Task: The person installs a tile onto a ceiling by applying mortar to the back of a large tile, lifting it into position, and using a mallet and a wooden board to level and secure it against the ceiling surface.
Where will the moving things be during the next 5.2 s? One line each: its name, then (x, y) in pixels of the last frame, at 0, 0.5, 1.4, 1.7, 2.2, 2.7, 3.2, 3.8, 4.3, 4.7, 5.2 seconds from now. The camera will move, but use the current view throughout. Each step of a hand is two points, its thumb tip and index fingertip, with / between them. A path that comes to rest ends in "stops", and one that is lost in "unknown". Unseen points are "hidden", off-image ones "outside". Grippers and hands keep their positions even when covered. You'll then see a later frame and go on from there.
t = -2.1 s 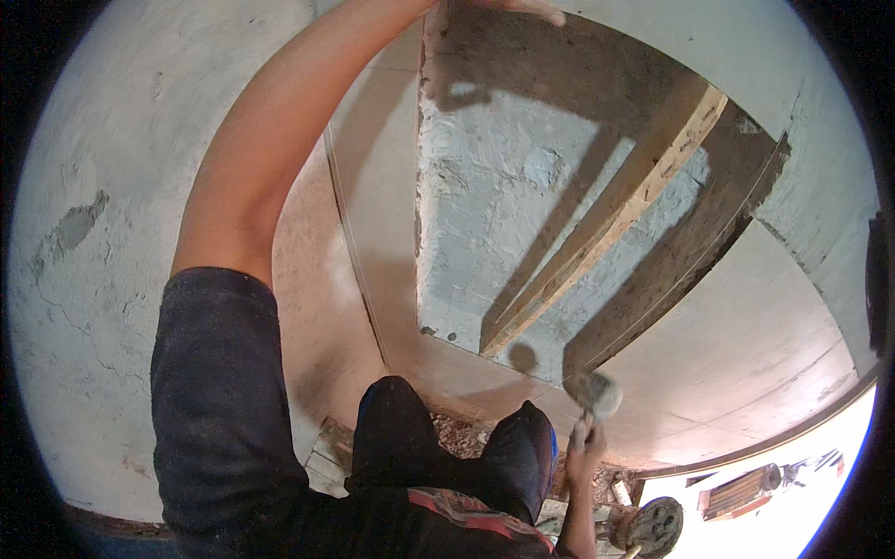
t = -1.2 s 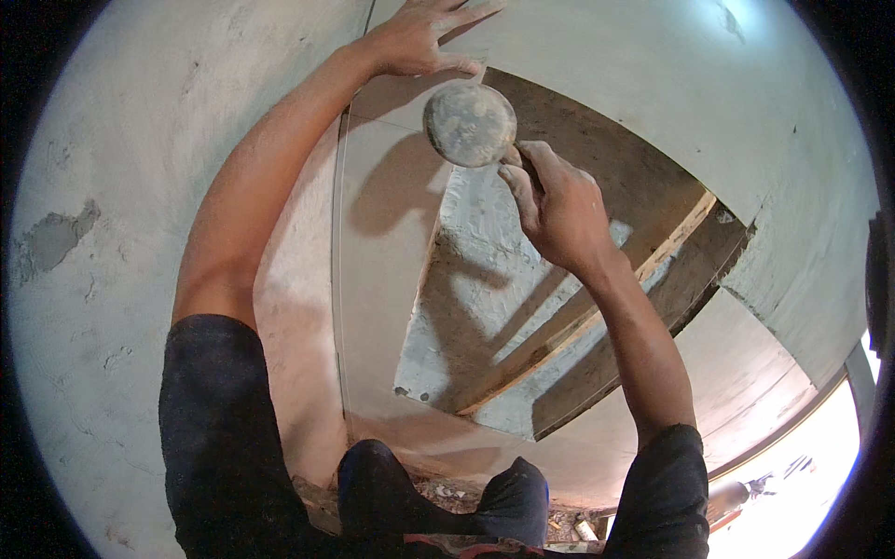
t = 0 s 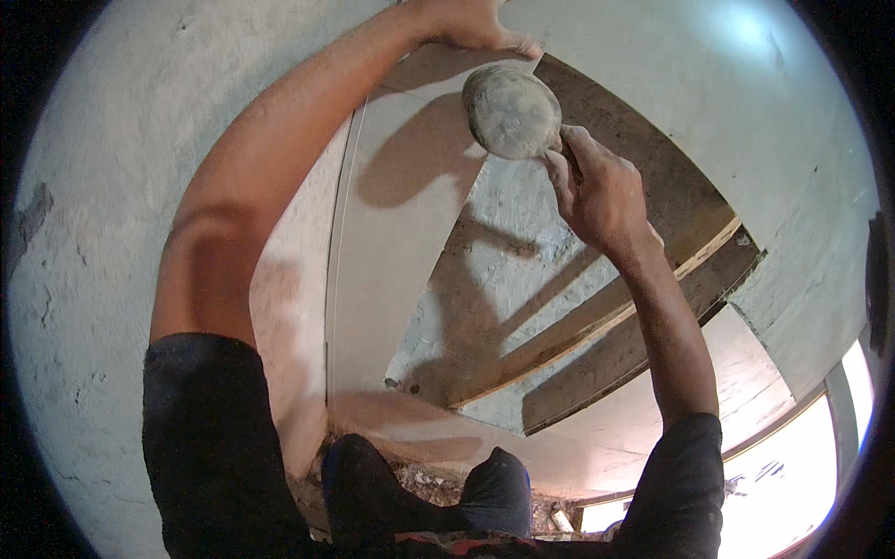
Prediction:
rubber mallet with wooden handle: (513, 112) (519, 108) (524, 106) (525, 109) (549, 81) outside outside outside outside outside outside
right hand: (546, 148)/(558, 132) (554, 149)/(567, 132) (551, 149)/(566, 137) (550, 151)/(568, 144) (576, 130)/(593, 122) (624, 13)/(635, 12) (636, 8)/(649, 7) (627, 8)/(642, 8) (616, 23)/(634, 32) (614, 21)/(632, 31) outside/(621, 3)

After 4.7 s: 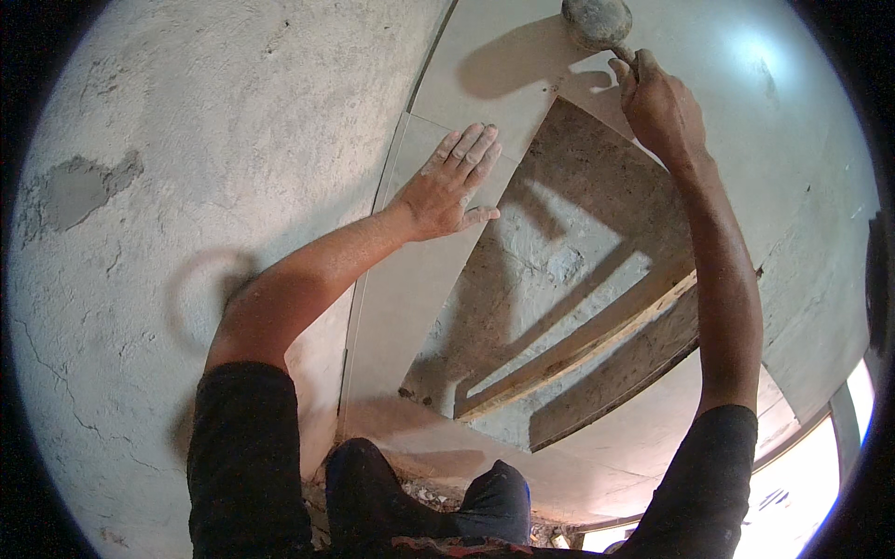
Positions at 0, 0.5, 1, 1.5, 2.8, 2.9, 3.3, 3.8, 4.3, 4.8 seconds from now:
rubber mallet with wooden handle: (597, 20) (610, 33) (590, 42) (627, 33) (621, 45) (620, 49) (683, 72) (629, 214) (573, 168) (563, 179)
left hand: (493, 213)/(497, 145) (490, 212)/(508, 152) (492, 213)/(505, 152) (489, 216)/(506, 153) (489, 212)/(506, 151) (488, 211)/(505, 150) (488, 212)/(500, 151) (605, 144)/(635, 73) (617, 147)/(664, 86) (622, 150)/(667, 87)
right hand: (618, 64)/(634, 72) (614, 45)/(624, 47) (611, 56)/(629, 59) (613, 52)/(628, 55) (637, 72)/(651, 86) (637, 70)/(653, 84) (679, 109)/(677, 122) (620, 239)/(584, 253) (559, 188)/(528, 204) (550, 206)/(521, 219)

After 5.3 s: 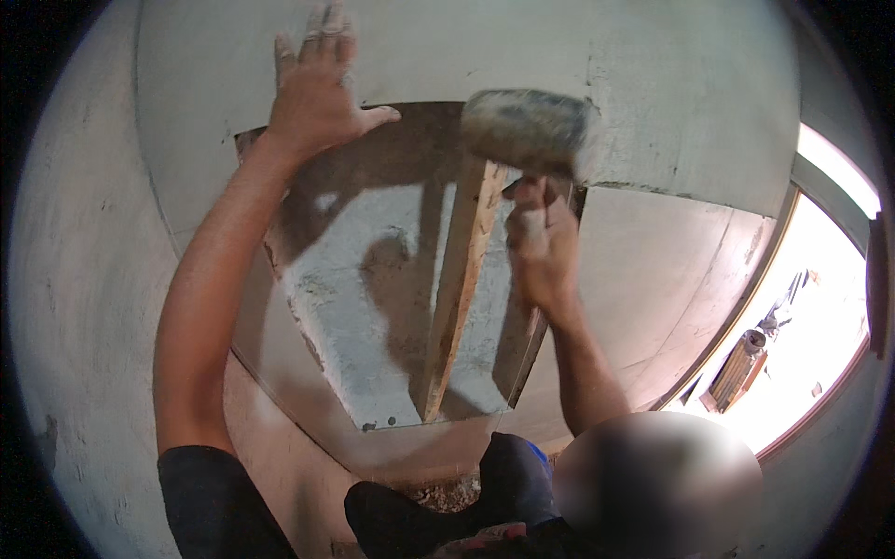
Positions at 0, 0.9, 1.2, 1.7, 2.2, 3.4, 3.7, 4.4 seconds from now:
rubber mallet with wooden handle: (529, 134) (559, 44) (549, 82) (568, 20) outside (463, 23) (531, 14) (515, 46)
left hand: (385, 101)/(369, 18) (471, 16)/outside outside outside outside unknown
right hand: (520, 194)/(507, 195) (563, 82)/(567, 74) (564, 109)/(567, 93) (572, 34)/(570, 15) (576, 16)/(573, 6) (533, 44)/(531, 26) (568, 30)/(562, 16) (559, 71)/(553, 41)

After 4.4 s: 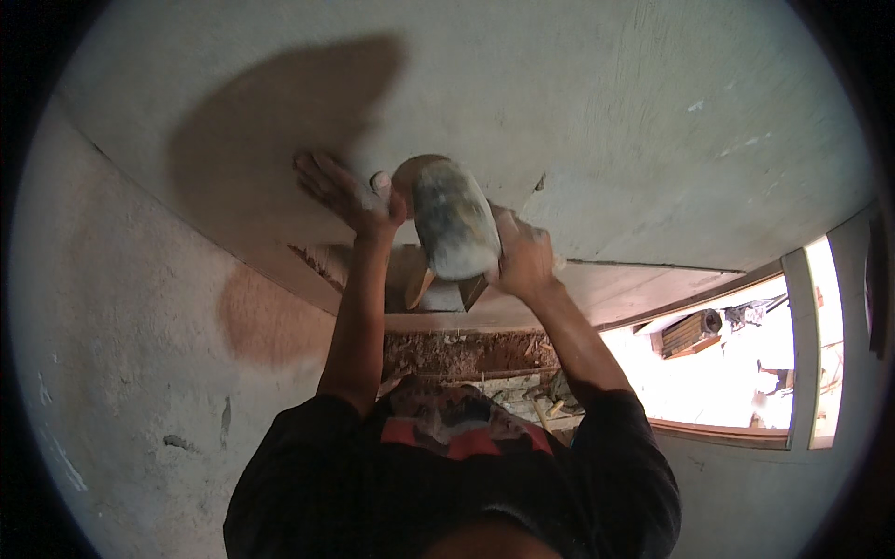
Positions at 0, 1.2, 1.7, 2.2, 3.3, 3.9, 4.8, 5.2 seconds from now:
rubber mallet with wooden handle: (454, 219) (455, 287) (455, 255) (442, 210) (271, 144) (281, 96) stops
left hand: (388, 173)/(313, 153) (386, 174)/(311, 155) (384, 175)/(315, 159) (385, 175)/(313, 161) (333, 148)/(252, 155) (138, 112)/(118, 127) (90, 84)/(85, 82) (88, 101)/(86, 98)
right hand: (473, 254)/(487, 214) (465, 310)/(474, 305) (464, 264)/(476, 228) (462, 242)/(478, 210) (315, 162)/(324, 141) (319, 124)/(325, 95) (313, 118)/(331, 105) (316, 120)/(335, 103)

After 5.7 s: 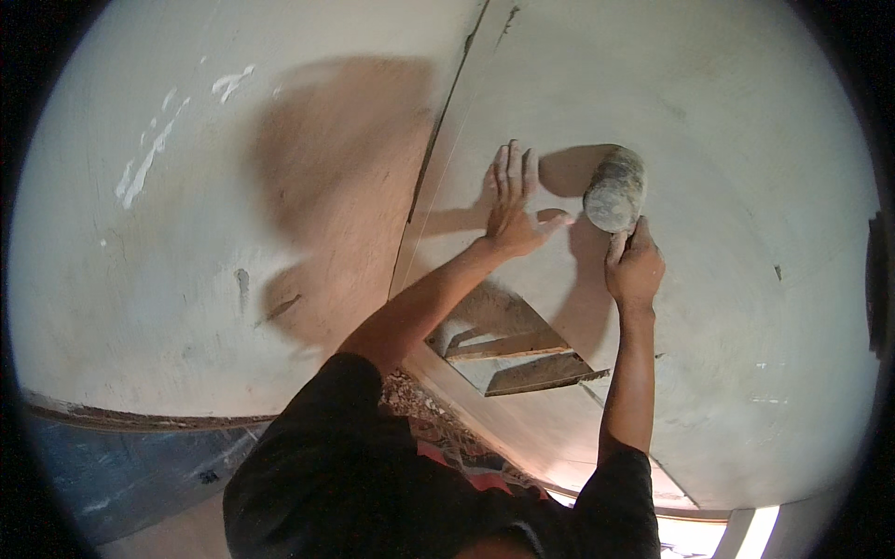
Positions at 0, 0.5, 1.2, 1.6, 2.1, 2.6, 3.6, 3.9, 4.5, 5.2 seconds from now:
rubber mallet with wooden handle: (614, 190) (602, 176) (496, 87) (510, 76) (509, 95) (574, 182) (611, 275) (654, 332) (632, 347) (655, 321)
left hand: (569, 216)/(529, 148) (590, 218)/(531, 151) (584, 221)/(532, 153) (583, 221)/(537, 154) (579, 213)/(533, 151) (599, 224)/(574, 187) (588, 216)/(559, 178) (577, 209)/(550, 171) (639, 295)/(628, 250) (640, 292)/(632, 250)
right hand: (616, 226)/(628, 223) (610, 215)/(621, 210) (536, 127)/(557, 116) (531, 127)/(556, 119) (542, 140)/(568, 136) (607, 222)/(624, 195) (626, 310)/(648, 301) (637, 365)/(647, 365) (636, 366)/(648, 362) (644, 359)/(656, 354)

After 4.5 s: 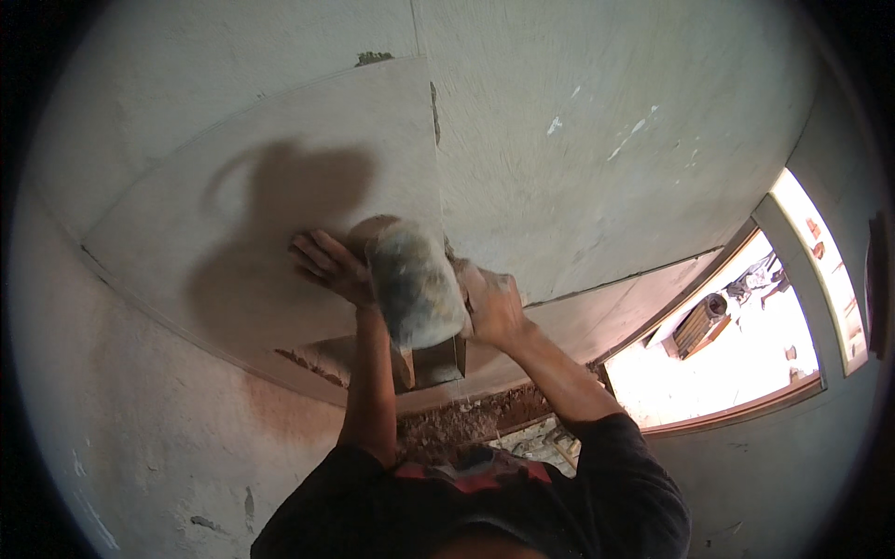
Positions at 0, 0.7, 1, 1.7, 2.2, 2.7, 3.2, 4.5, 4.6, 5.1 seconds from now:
rubber mallet with wooden handle: (417, 284) (408, 238) (389, 255) (455, 260) (456, 265) (398, 274) (404, 257) (456, 371) (436, 319) (443, 360)
left hand: (379, 235)/(311, 231) (378, 231)/(311, 228) (370, 232)/(306, 228) (377, 241)/(307, 231) (370, 240)/(302, 230) (373, 235)/(301, 227) (361, 230)/(298, 230) (374, 240)/(307, 228) stops
right hand: (440, 292)/(453, 270) (439, 278)/(451, 255) (428, 284)/(439, 254) (461, 291)/(475, 261) (468, 294)/(479, 276) (439, 303)/(447, 279) (428, 293)/(443, 262) (465, 348)/(473, 325) (464, 338)/(470, 316) (453, 341)/(460, 314)

